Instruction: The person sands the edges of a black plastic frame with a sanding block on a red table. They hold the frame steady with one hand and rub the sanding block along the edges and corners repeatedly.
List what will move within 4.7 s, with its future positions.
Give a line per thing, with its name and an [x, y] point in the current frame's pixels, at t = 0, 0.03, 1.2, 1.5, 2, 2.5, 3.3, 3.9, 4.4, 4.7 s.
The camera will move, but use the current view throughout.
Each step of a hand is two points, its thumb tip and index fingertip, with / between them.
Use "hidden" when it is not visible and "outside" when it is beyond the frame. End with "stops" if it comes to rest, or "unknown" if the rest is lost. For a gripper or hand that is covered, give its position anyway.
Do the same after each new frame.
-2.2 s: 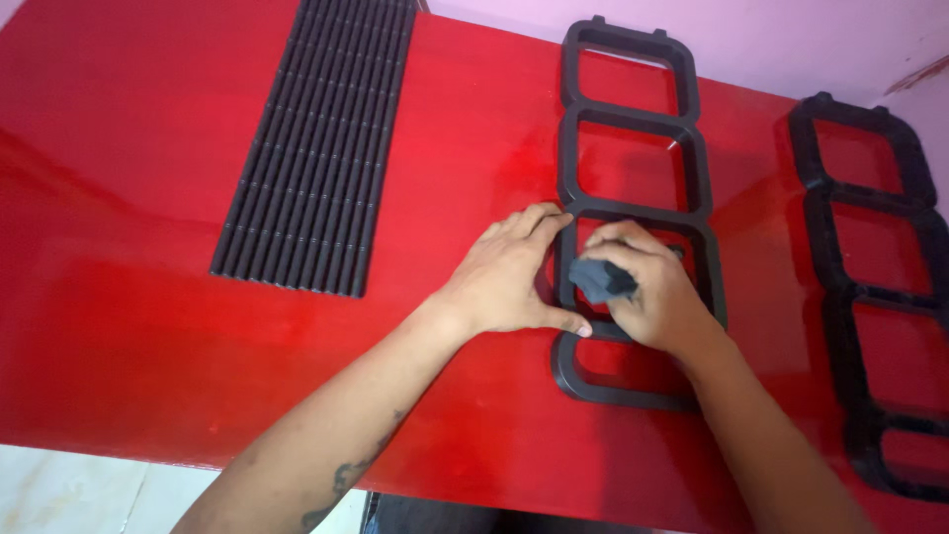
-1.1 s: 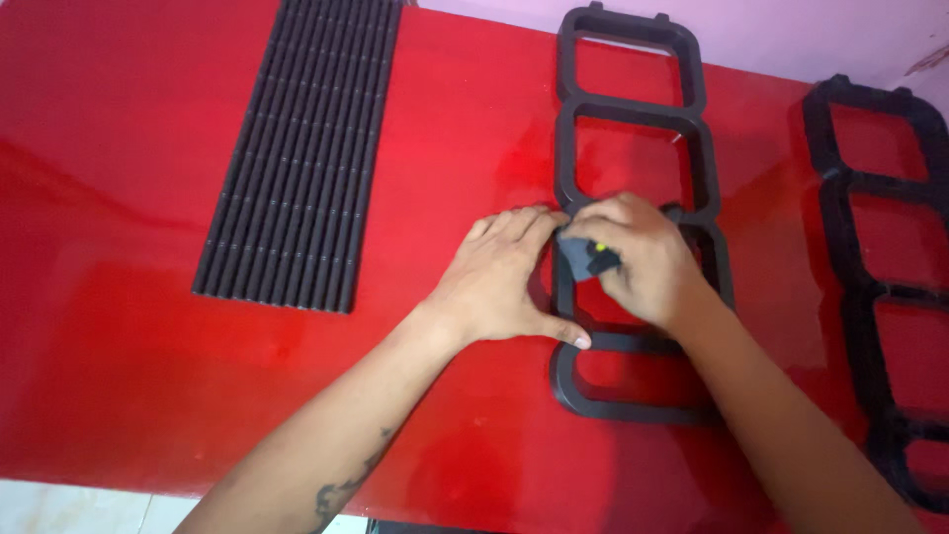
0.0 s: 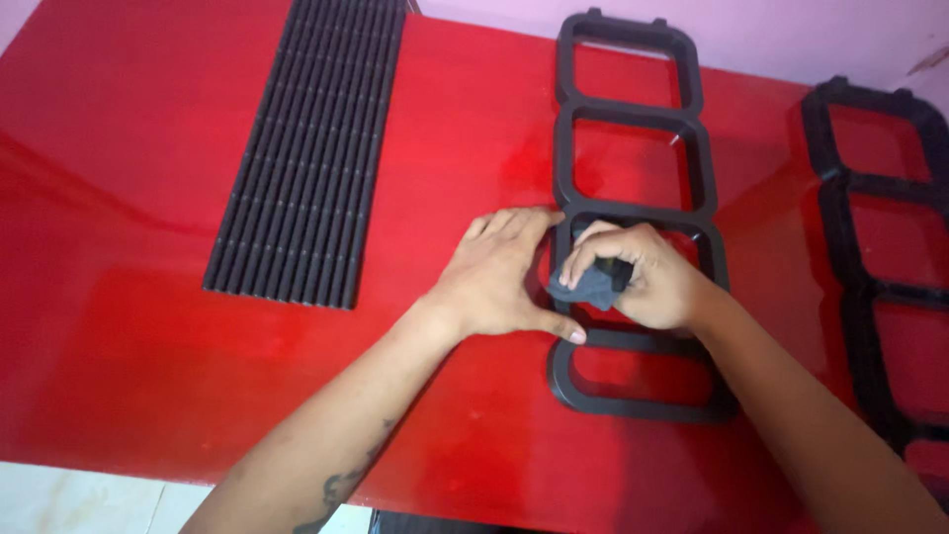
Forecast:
gray and yellow sanding cloth: [596, 280] [596, 279] [666, 226] [594, 230] [592, 244] [593, 240] [633, 249] [666, 255] [632, 241] [601, 253]
left hand: [576, 342]/[555, 210] [576, 343]/[555, 211] [583, 308]/[554, 196] [573, 309]/[546, 205] [569, 287]/[564, 197] [570, 278]/[562, 193] [570, 267]/[564, 193] [567, 263]/[563, 196] [571, 268]/[568, 191] [578, 272]/[571, 180]
right hand: [600, 291]/[570, 282] [596, 288]/[569, 278] [667, 232]/[658, 206] [608, 235]/[580, 208] [608, 247]/[578, 222] [607, 244]/[576, 221] [634, 259]/[609, 239] [665, 255]/[648, 236] [634, 250]/[605, 229] [603, 260]/[583, 236]

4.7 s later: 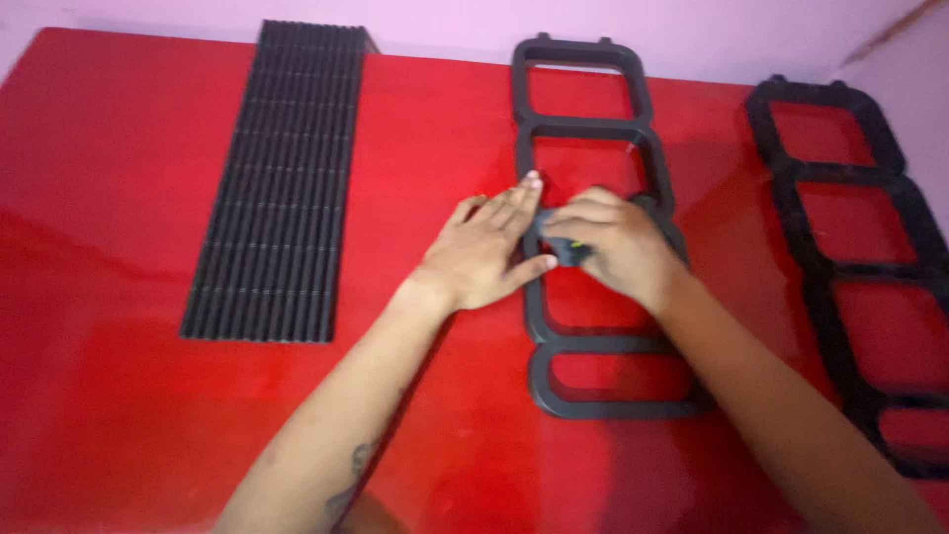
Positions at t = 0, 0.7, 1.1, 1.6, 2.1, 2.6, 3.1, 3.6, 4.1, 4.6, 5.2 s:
gray and yellow sanding cloth: [569, 245] [585, 248] [567, 230] [607, 227] [586, 241] [576, 246] [571, 241] [580, 231] [568, 237] [574, 236] [553, 254]
left hand: [549, 264]/[534, 180] [551, 260]/[536, 179] [553, 264]/[537, 189] [554, 262]/[538, 179] [550, 266]/[557, 209] [550, 269]/[553, 200] [546, 276]/[544, 199] [548, 279]/[536, 193] [552, 278]/[535, 191] [547, 288]/[529, 185] [535, 298]/[536, 199]
right hand: [572, 252]/[551, 230] [584, 261]/[561, 243] [579, 234]/[556, 212] [611, 233]/[585, 213] [597, 255]/[573, 235] [577, 257]/[555, 236] [558, 261]/[545, 240] [593, 247]/[560, 214] [589, 247]/[553, 224] [588, 243]/[557, 220] [573, 259]/[538, 235]

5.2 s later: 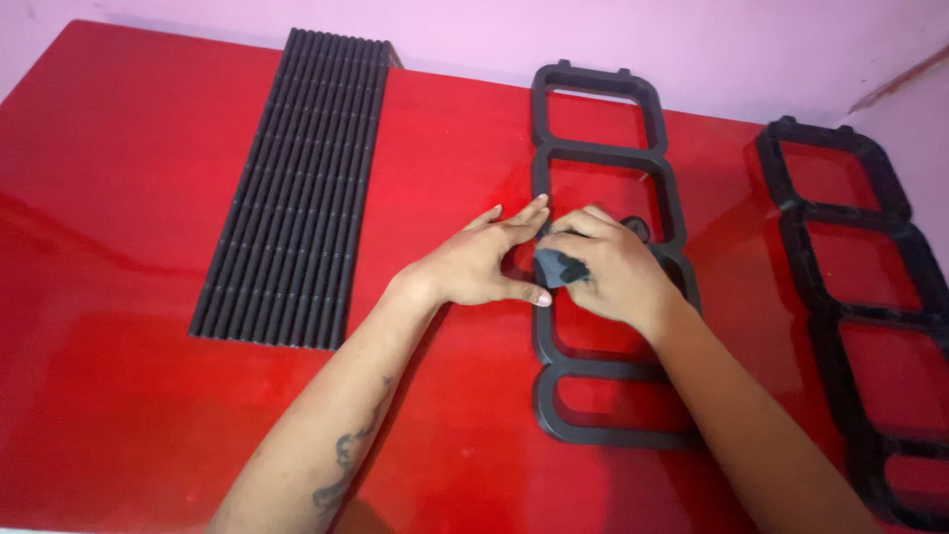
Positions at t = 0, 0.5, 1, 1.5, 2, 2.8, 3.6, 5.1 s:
gray and yellow sanding cloth: [564, 267] [575, 254] [578, 254] [567, 256] [565, 247] [569, 250] [565, 262] [561, 260]
right hand: [583, 273]/[550, 247] [586, 259]/[554, 238] [587, 261]/[556, 240] [583, 256]/[553, 235] [577, 252]/[544, 240] [579, 257]/[545, 242] [580, 272]/[542, 250] [577, 271]/[542, 256]

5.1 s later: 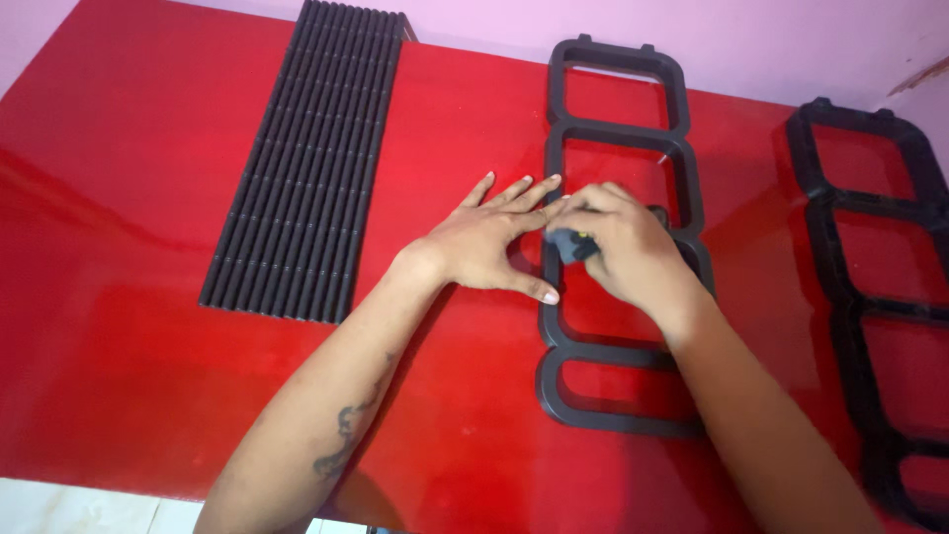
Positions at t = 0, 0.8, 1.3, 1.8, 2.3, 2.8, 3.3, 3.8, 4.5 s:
gray and yellow sanding cloth: [575, 243] [575, 247] [582, 260] [580, 276] [596, 230] [581, 253] [597, 302] [599, 300] [590, 293]
left hand: [548, 310]/[565, 204] [543, 318]/[570, 200] [543, 319]/[568, 200] [542, 319]/[565, 199] [559, 316]/[575, 186] [562, 326]/[571, 176] [560, 327]/[570, 179] [561, 328]/[569, 181] [554, 334]/[569, 179]
right hand: [591, 255]/[556, 239] [594, 251]/[558, 232] [595, 267]/[561, 253] [594, 280]/[559, 273] [608, 245]/[588, 213] [589, 267]/[573, 241] [606, 307]/[579, 288] [605, 305]/[574, 287] [606, 302]/[570, 285]

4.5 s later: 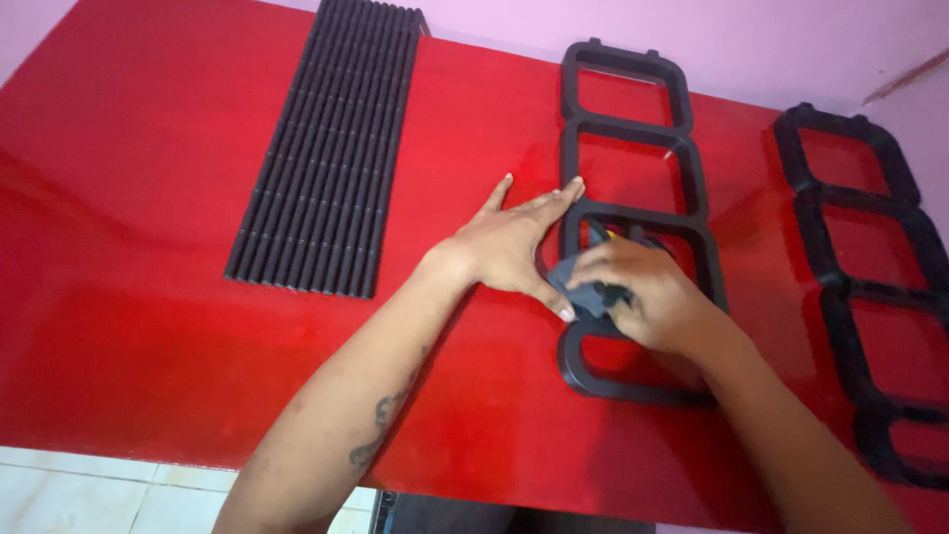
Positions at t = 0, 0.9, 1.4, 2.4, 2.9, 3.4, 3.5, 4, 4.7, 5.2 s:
gray and yellow sanding cloth: [596, 288] [621, 273] [657, 320] [660, 305] [634, 291] [634, 301] [637, 300] [672, 213] [708, 277] [725, 233]
left hand: [560, 327]/[576, 175] [559, 310]/[594, 221] [577, 294]/[590, 216] [569, 290]/[582, 201] [585, 365]/[621, 252] [590, 350]/[629, 232] [599, 353]/[631, 227] [647, 283]/[642, 182] [653, 287]/[656, 195] [645, 286]/[646, 186]
right hand: [611, 296]/[577, 279] [635, 291]/[603, 257] [658, 373]/[614, 341] [655, 352]/[614, 319] [629, 337]/[596, 306] [629, 341]/[596, 316] [645, 336]/[607, 309] [678, 216]/[658, 195] [728, 292]/[697, 256] [670, 224]/[681, 225]

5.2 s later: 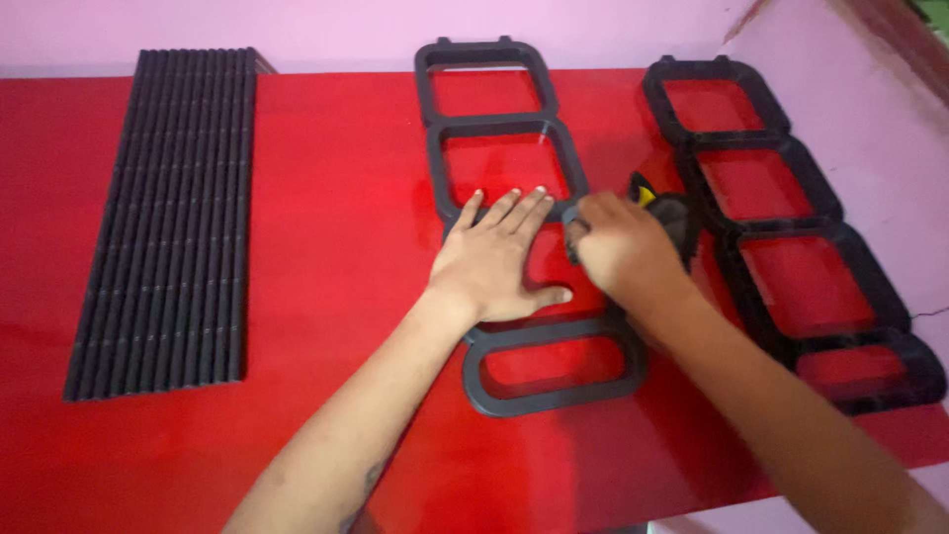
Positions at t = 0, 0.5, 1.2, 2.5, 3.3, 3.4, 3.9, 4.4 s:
gray and yellow sanding cloth: [630, 227] [613, 216] [566, 244] [576, 228] [578, 266] [528, 267] [590, 252] [501, 255]
left hand: [566, 300]/[543, 197] [567, 301]/[554, 197] [481, 234]/[511, 162] [503, 195]/[493, 163] [478, 222]/[488, 199] [476, 228]/[486, 214] [481, 219]/[492, 192] [473, 210]/[480, 171]
right hand: [577, 229]/[588, 227] [575, 240]/[580, 237] [563, 257]/[539, 249] [591, 234]/[578, 213] [594, 280]/[577, 250] [549, 276]/[524, 258] [596, 262]/[576, 246] [499, 265]/[495, 230]

